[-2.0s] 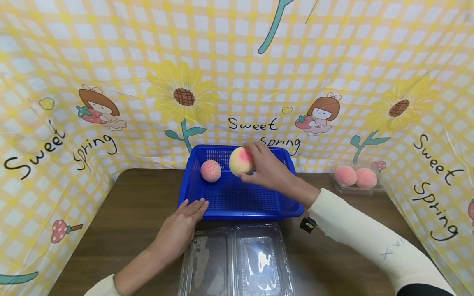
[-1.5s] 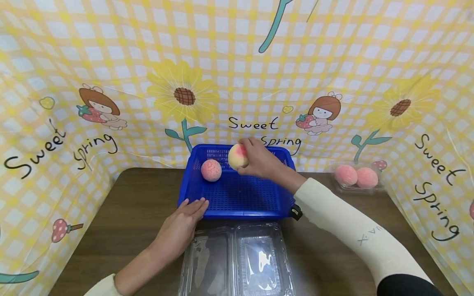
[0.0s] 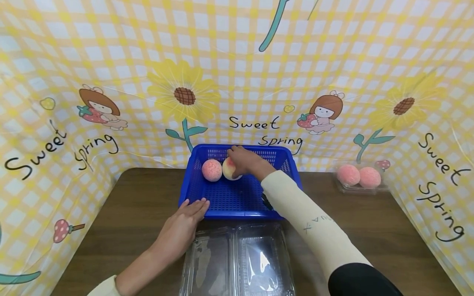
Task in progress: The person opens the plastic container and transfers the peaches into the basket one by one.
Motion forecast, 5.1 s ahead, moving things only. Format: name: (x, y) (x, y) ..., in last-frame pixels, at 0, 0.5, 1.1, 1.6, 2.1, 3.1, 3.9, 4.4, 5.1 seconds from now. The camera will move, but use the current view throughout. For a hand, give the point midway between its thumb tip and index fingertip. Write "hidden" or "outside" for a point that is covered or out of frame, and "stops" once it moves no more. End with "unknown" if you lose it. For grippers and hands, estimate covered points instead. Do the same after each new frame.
clear plastic clamshell container: (236, 261) (236, 261) (236, 261) (236, 261) (236, 262) (238, 264) (212, 259) (180, 255) (152, 254)
right hand: (221, 166) (221, 168) (224, 165) (241, 181) (272, 240) (280, 263) (254, 255) (223, 254) (193, 252)

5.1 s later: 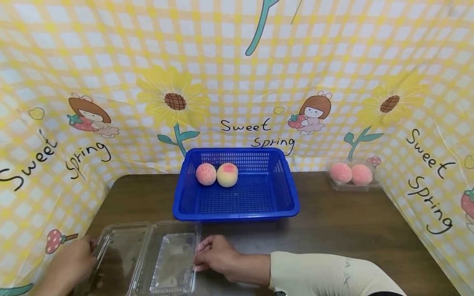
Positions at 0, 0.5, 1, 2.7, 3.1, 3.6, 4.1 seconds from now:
left hand: (90, 252) (91, 262) (109, 232) (190, 214) stops
right hand: (188, 256) (184, 256) (205, 258) unknown

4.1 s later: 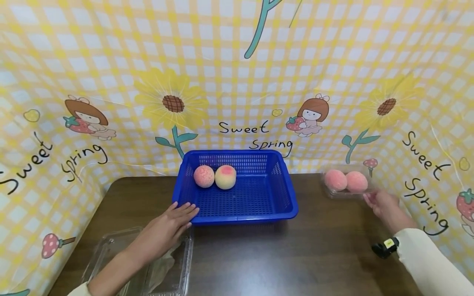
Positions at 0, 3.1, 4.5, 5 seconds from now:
clear plastic clamshell container: (347, 183) (324, 209) (333, 242) (308, 253)
pink peach: (357, 183) (334, 207) (344, 241) (321, 254)
left hand: (188, 217) (296, 217) (297, 252) (267, 263)
right hand: (361, 189) (333, 196) (349, 234) (328, 245)

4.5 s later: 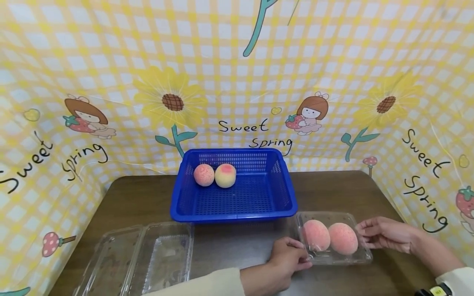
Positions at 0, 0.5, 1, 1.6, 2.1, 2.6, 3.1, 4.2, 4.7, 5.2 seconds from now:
clear plastic clamshell container: (332, 239) (307, 249) (270, 249) (253, 247) stops
pink peach: (343, 238) (319, 250) (283, 248) (266, 244) (266, 244) (270, 244) (268, 241) stops
left hand: (296, 250) (267, 261) (228, 262) (212, 261) (221, 245) (263, 252) stops
right hand: (348, 232) (327, 243) (290, 241) (274, 238) (274, 237) (279, 252) (279, 256) stops

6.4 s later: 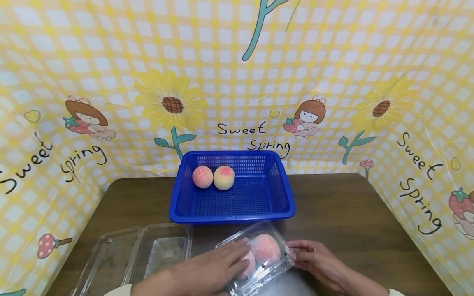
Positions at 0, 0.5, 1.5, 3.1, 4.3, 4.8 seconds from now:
clear plastic clamshell container: (256, 257) (249, 262) (244, 258) (245, 258) (252, 262) (244, 262)
pink peach: (266, 249) (258, 252) (244, 241) (244, 241) (260, 249) (266, 248)
left hand: (237, 271) (245, 285) (245, 262) (250, 269) unknown
right hand: (280, 248) (275, 249) (265, 278) (265, 277) (288, 286) (295, 286)

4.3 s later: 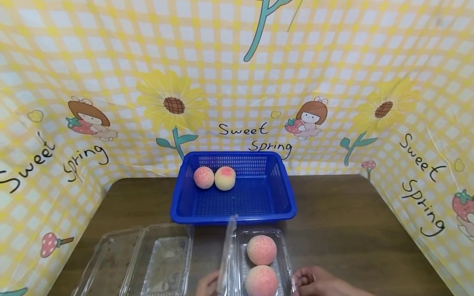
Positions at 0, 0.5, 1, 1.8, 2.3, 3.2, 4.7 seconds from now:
pink peach: (261, 250) (267, 249) (271, 245) (274, 238) stops
right hand: (289, 287) (296, 287) (297, 280) (297, 272) (297, 271) (279, 236) (270, 236)

